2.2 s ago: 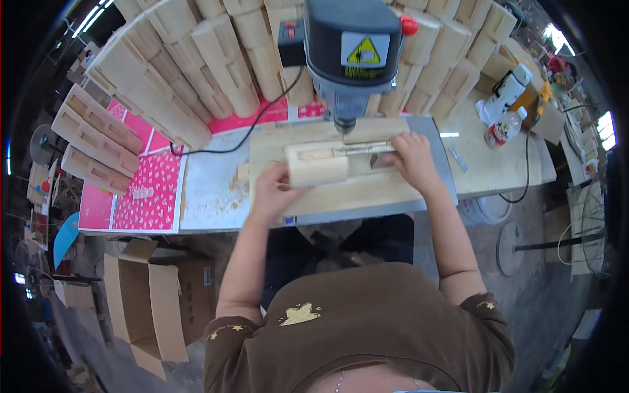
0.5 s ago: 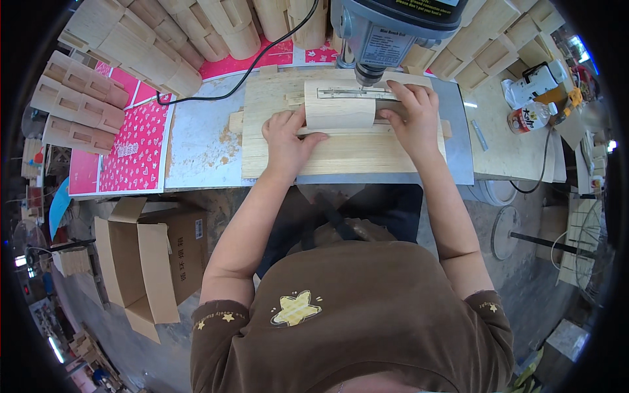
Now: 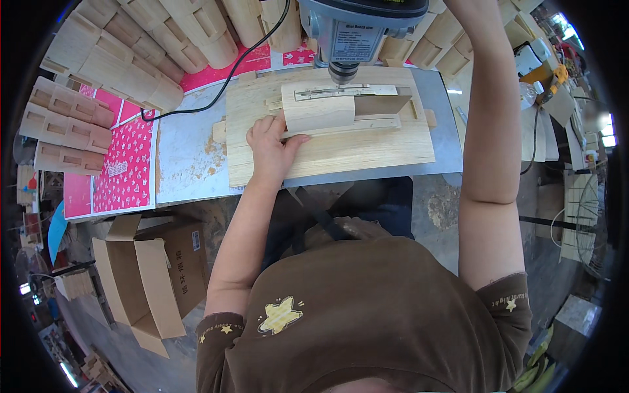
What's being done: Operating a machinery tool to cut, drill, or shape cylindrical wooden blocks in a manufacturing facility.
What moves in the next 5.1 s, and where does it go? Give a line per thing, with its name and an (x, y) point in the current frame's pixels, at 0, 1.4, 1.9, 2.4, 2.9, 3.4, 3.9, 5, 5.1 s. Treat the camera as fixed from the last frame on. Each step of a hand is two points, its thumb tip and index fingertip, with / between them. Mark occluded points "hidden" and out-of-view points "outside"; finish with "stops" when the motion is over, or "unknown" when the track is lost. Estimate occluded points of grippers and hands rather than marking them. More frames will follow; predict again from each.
grooved cylindrical wooden block: (318, 106) (337, 102) (350, 104) (343, 101) (299, 123) (267, 146) (309, 141) (329, 100) (333, 101)
wooden drilling jig with guide arm: (374, 106) (388, 104) (395, 110) (392, 104) (373, 116) (368, 134) (371, 135) (380, 106) (384, 105)
metal drill press lever: hidden (412, 34) (415, 65) hidden hidden hidden hidden hidden hidden
left hand: (307, 141)/(290, 111) (324, 135)/(307, 108) (335, 137)/(316, 105) (332, 131)/(318, 107) (287, 151)/(273, 136) (247, 141)/(244, 151) (286, 124)/(283, 146) (323, 137)/(300, 106) (320, 137)/(300, 107)
right hand: outside (440, 31)/(432, 37) (412, 94)/(405, 88) outside (390, 112)/(393, 98) (389, 127)/(393, 109) (385, 132)/(388, 114) (462, 33)/(467, 15) outside

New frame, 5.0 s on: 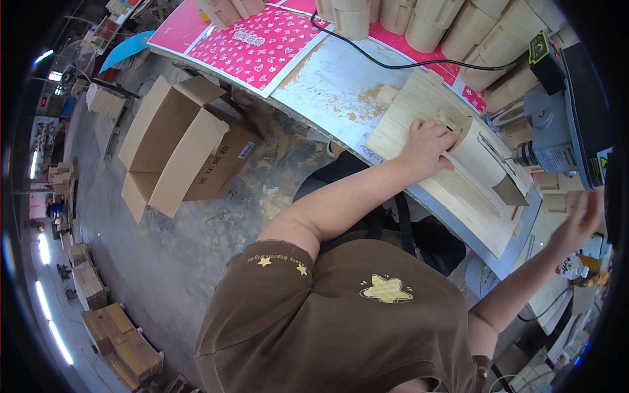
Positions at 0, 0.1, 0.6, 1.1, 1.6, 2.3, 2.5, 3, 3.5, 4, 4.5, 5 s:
grooved cylindrical wooden block: (479, 152) (479, 155) (461, 147) (459, 146) (478, 161) (480, 163) (475, 160) (476, 160) (401, 105) (273, 43) outside outside
wooden drilling jig with guide arm: (505, 190) (507, 192) (497, 185) (496, 184) (510, 197) (507, 195) (508, 194) (508, 196) (487, 205) (479, 208) (480, 214) (477, 217)
metal drill press lever: hidden hidden (570, 184) (552, 183) (552, 184) (551, 185) (572, 185) hidden hidden hidden hidden hidden
left hand: (450, 171)/(457, 136) (448, 170)/(455, 136) (437, 162)/(447, 130) (438, 162)/(446, 129) (454, 174)/(463, 143) (454, 173)/(465, 143) (452, 172)/(461, 143) (459, 175)/(462, 148) (391, 105)/(389, 89) (275, 47)/(256, 32) outside outside

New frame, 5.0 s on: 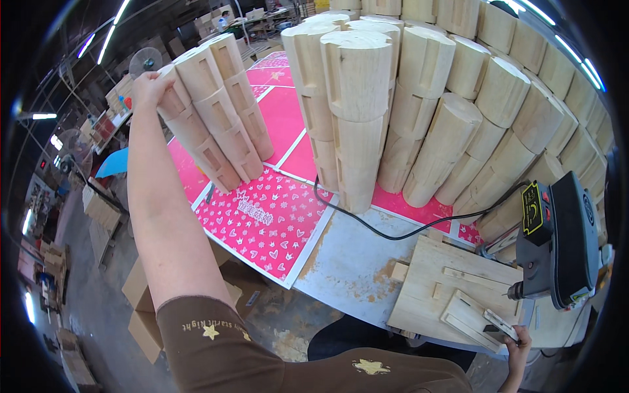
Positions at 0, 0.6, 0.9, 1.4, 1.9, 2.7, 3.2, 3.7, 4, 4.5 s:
grooved cylindrical wooden block: (356, 76) (356, 76) (350, 69) (475, 231) (450, 313) (473, 317) (479, 314) (473, 286) (470, 287) (467, 287)
wooden drilling jig with guide arm: (486, 326) (487, 324) (485, 321) (484, 323) (492, 317) (493, 318) (497, 320) (499, 299) stops
left hand: (174, 79)/(164, 76) (308, 83)/(259, 58) (387, 87)/(312, 64) (465, 239)/(446, 194) (454, 305)/(452, 288) (465, 283)/(465, 273) (463, 299)/(455, 286) (449, 305)/(451, 281) stops
right hand: (505, 342)/(511, 333) (502, 340)/(508, 329) (501, 334)/(507, 323) (500, 333)/(506, 321) (508, 318)/(512, 306) (500, 319)/(505, 307) (502, 321)/(509, 310) (505, 298)/(513, 284) (593, 252)/(590, 237) (549, 307)/(549, 303)

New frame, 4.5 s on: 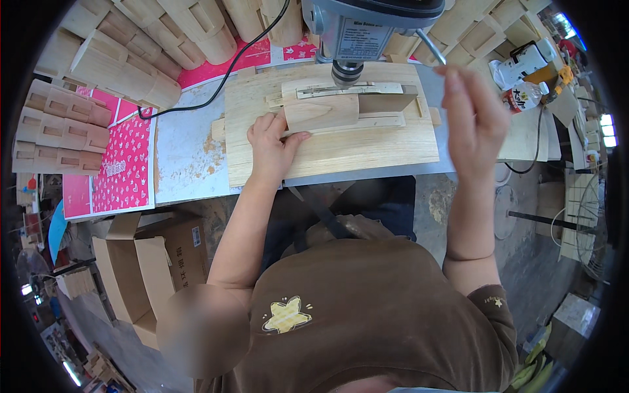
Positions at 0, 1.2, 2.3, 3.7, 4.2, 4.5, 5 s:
grooved cylindrical wooden block: (320, 105) (367, 89) (367, 91) (327, 124) (327, 100) (326, 102) (322, 104)
wooden drilling jig with guide arm: (378, 103) (419, 97) (416, 103) (382, 126) (377, 102) stops
metal drill press lever: (431, 47) (445, 51) hidden hidden hidden hidden (442, 39)
left hand: (308, 138)/(294, 110) (341, 130)/(327, 113) (354, 121)/(342, 109) (306, 123)/(299, 131) (314, 144)/(293, 109) (308, 139)/(293, 110) (304, 136)/(294, 116)
right hand: (441, 75)/(439, 70) (451, 80)/(437, 71) (451, 68)/(445, 53) (393, 126)/(392, 108) (384, 101)/(384, 79) (439, 37)/(453, 17) (461, 39)/(457, 37)

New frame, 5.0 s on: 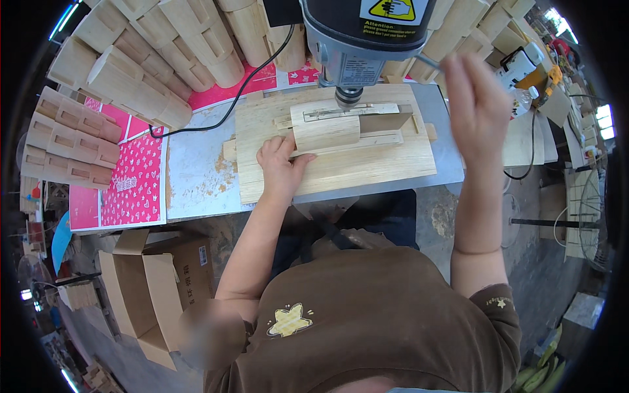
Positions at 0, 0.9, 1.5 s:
grooved cylindrical wooden block: (325, 125) (352, 120) (349, 122)
wooden drilling jig with guide arm: (378, 123) (402, 122) (390, 122)
metal drill press lever: (429, 62) (416, 75) (409, 81)
left hand: (310, 156)/(300, 137) (334, 154)/(321, 128) (333, 153)/(321, 128)
right hand: (445, 60)/(442, 58) outside (400, 113)/(398, 105)

